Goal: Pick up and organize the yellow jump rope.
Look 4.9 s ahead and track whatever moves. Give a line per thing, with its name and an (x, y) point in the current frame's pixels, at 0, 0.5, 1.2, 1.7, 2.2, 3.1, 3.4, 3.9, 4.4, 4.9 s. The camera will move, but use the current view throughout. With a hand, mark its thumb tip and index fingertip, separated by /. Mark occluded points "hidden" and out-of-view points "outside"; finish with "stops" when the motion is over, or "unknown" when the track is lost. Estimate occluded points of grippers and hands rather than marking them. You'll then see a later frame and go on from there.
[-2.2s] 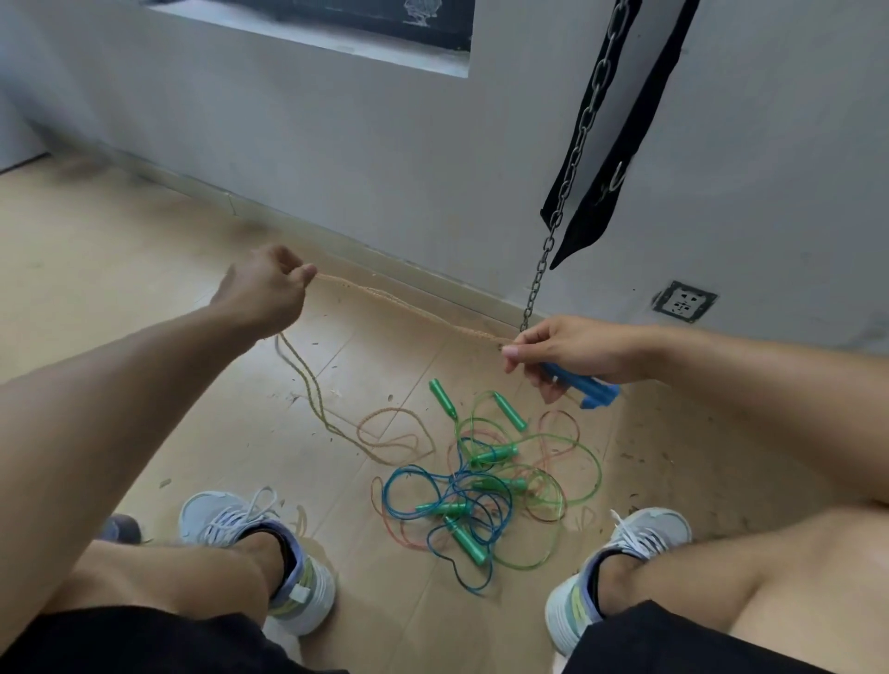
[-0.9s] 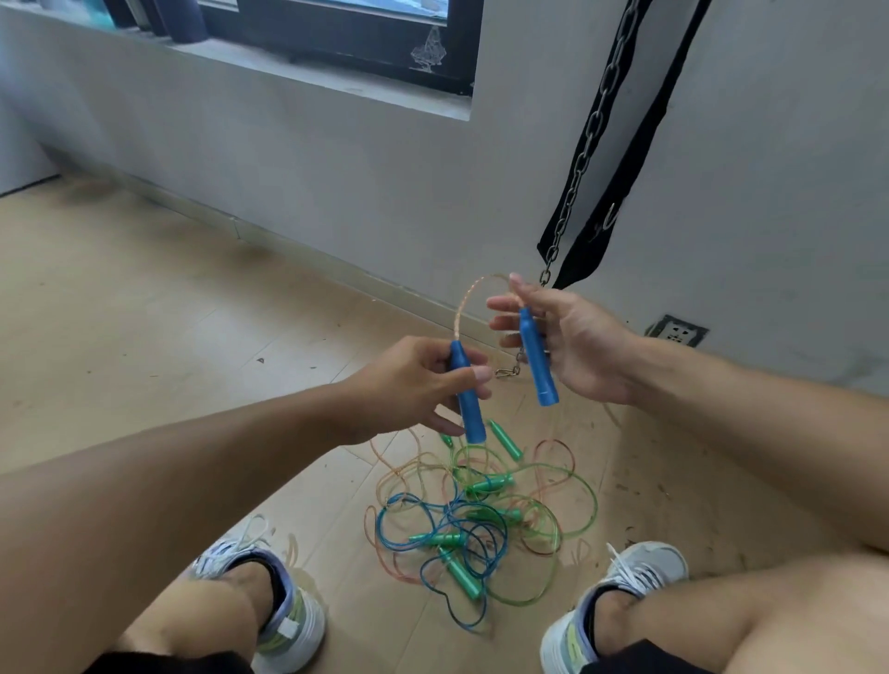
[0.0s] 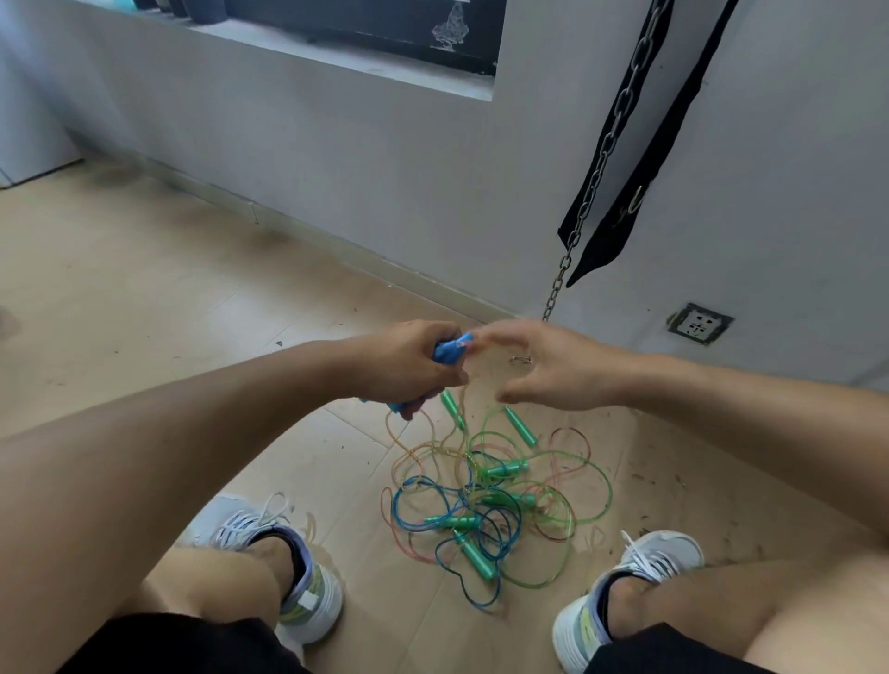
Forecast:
yellow jump rope with blue handles: (447, 354) (373, 329) (402, 341) (459, 355) (455, 350) (450, 308) (457, 310) (475, 369) (483, 382) (489, 404)
left hand: (466, 374)/(453, 371) (324, 338)/(311, 337) (401, 370)/(382, 365) (479, 386)/(441, 378) (453, 371)/(429, 354) (439, 330)/(421, 331) (424, 323)/(425, 317) (446, 364)/(444, 359) (518, 420)/(481, 393) (526, 438)/(469, 417)
right hand: (496, 396)/(467, 360) (519, 380)/(547, 389) (613, 352)/(611, 324) (465, 357)/(456, 331) (476, 360)/(458, 329) (515, 317)/(502, 295) (467, 343)/(458, 349) (467, 385)/(492, 349) (483, 391)/(492, 388) (496, 413)/(490, 418)

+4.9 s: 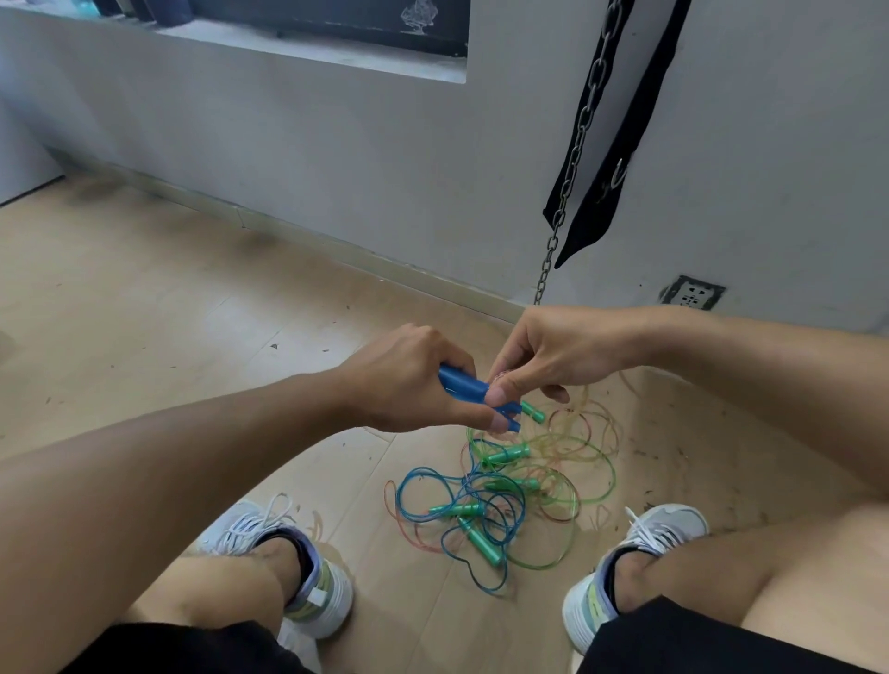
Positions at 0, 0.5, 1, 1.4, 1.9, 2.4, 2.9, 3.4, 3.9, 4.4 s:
yellow jump rope with blue handles: (475, 391) (495, 391) (486, 322) (415, 300) (448, 331) (450, 374) (463, 333) (421, 312) (444, 329) (451, 368)
left hand: (513, 421)/(458, 405) (527, 390)/(479, 405) (497, 305)/(473, 337) (422, 280)/(408, 314) (443, 293)/(423, 343) (446, 311)/(413, 363) (440, 265)/(422, 338) (389, 252)/(383, 312) (427, 281)/(429, 334) (424, 297)/(411, 343)
right hand: (482, 399)/(478, 405) (507, 350)/(504, 360) (484, 311)/(473, 338) (446, 355)/(440, 372) (450, 298)/(464, 313) (449, 337)/(455, 343) (457, 318)/(448, 322) (425, 335)/(459, 353) (438, 308)/(464, 311) (453, 344)/(469, 335)

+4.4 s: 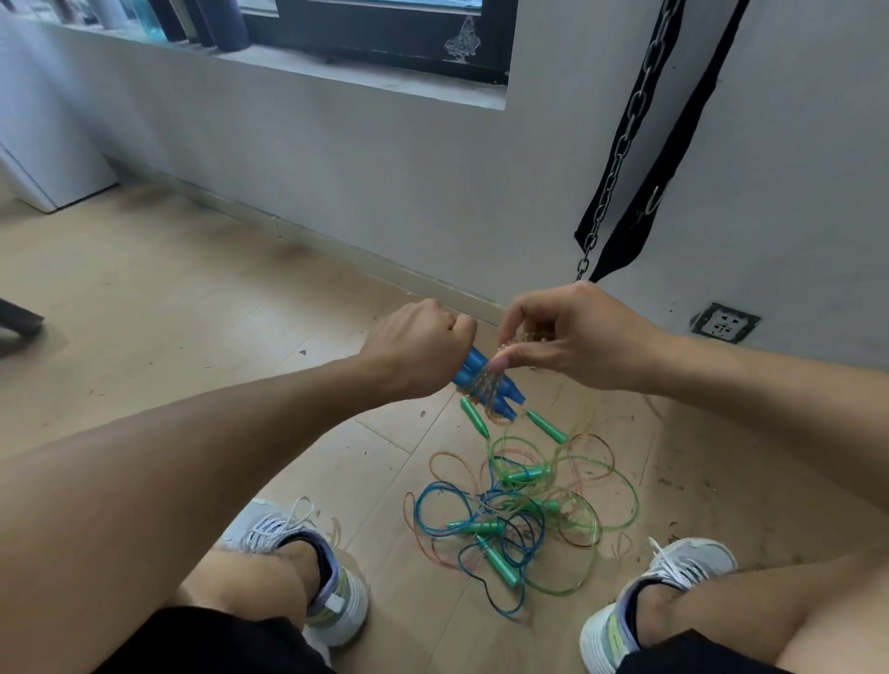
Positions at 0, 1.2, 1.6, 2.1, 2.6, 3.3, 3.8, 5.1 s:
yellow jump rope with blue handles: (485, 384) (464, 366) (477, 365) (451, 319) (460, 378) (466, 305) (440, 318) (426, 288)
left hand: (461, 313)/(447, 357) (448, 305)/(424, 345) (454, 316)/(446, 354) (406, 290)/(423, 322) (443, 313)/(427, 355) (426, 274)/(434, 308) (398, 271)/(402, 322) (392, 301)/(413, 310)
right hand: (491, 361)/(505, 352) (470, 340)/(481, 333) (485, 331)/(485, 337) (439, 379)/(429, 385) (464, 338)/(498, 360) (481, 334)/(469, 342) (456, 357)/(463, 388) (469, 361)/(450, 392)

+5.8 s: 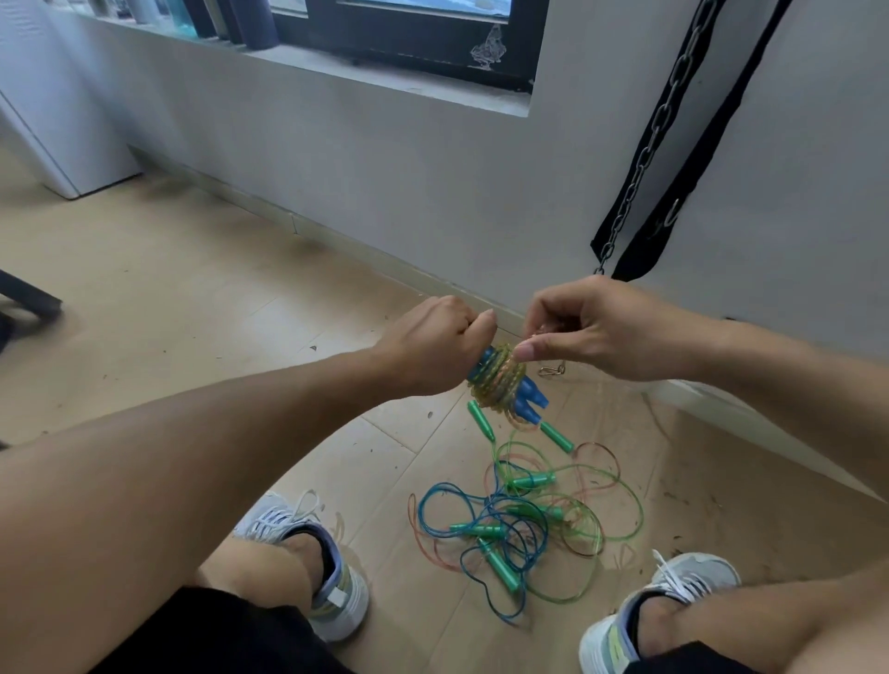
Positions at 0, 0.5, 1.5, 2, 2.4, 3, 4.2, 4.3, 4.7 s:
yellow jump rope with blue handles: (501, 381) (504, 326) (500, 355) (506, 343) (501, 338) (512, 333) (514, 342) (512, 343) (499, 340)
left hand: (491, 306)/(461, 350) (468, 286)/(474, 324) (486, 300)/(497, 305) (529, 365)/(510, 332) (522, 359)/(502, 323) (528, 342)/(510, 316) (534, 362)/(514, 329) (531, 362)/(512, 329) (527, 353)/(500, 325)
right hand: (513, 352)/(527, 352) (509, 336)/(503, 345) (505, 335)/(527, 343) (539, 334)/(533, 324) (553, 334)/(543, 326) (548, 326)/(533, 314) (563, 357)/(542, 343) (559, 360)/(536, 347) (538, 346)/(518, 329)

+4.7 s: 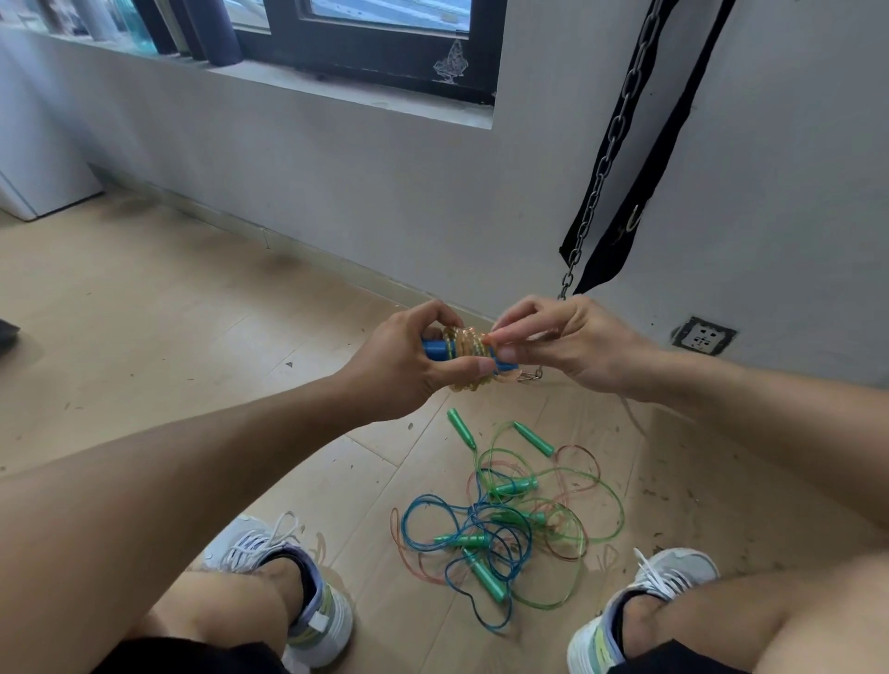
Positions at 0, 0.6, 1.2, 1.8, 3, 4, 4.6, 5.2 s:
yellow jump rope with blue handles: (467, 352) (472, 344) (475, 353) (472, 342) (540, 376) (492, 383) (466, 347) (488, 383)
left hand: (494, 364)/(468, 336) (497, 355)/(468, 327) (494, 361)/(476, 335) (486, 340)/(474, 330) (499, 344)/(491, 309) (529, 401)/(513, 354) (485, 377)/(481, 323) (491, 345)/(492, 348)
right hand: (505, 356)/(485, 340) (516, 330)/(507, 315) (518, 354)/(506, 344) (532, 348)/(506, 330) (523, 321)/(519, 320) (520, 326)/(518, 325) (509, 329)/(512, 320) (510, 340)/(495, 322)

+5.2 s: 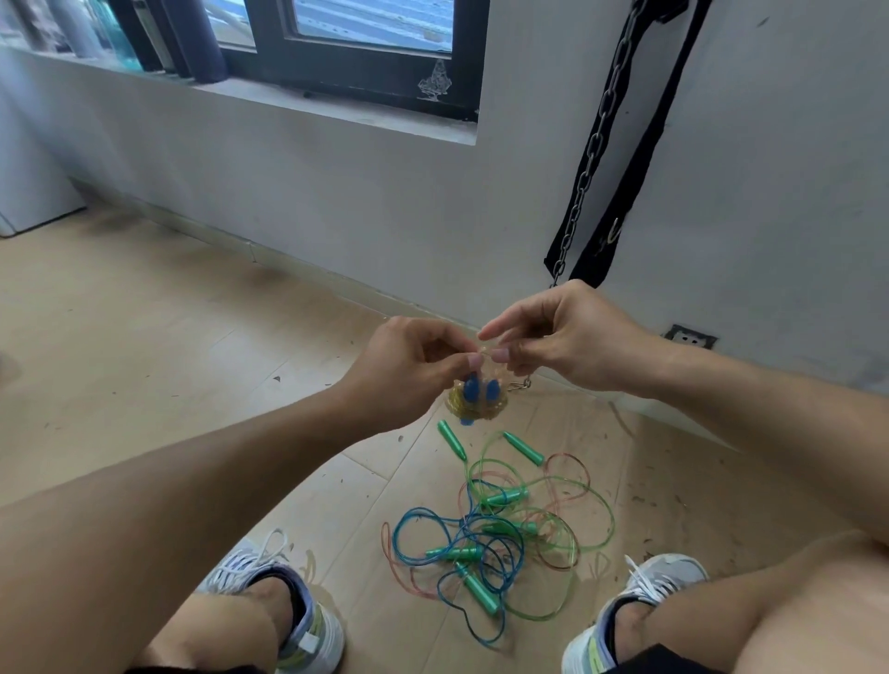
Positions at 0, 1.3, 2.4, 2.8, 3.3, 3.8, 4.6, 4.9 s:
yellow jump rope with blue handles: (475, 395) (591, 257) (546, 275) (552, 56) hidden hidden hidden hidden
left hand: (478, 357)/(478, 360) (550, 156)/(556, 167) (509, 185)/(509, 194) outside unknown
right hand: (496, 352)/(481, 334) (588, 188)/(590, 192) (549, 233)/(533, 226) (574, 4)/outside unknown

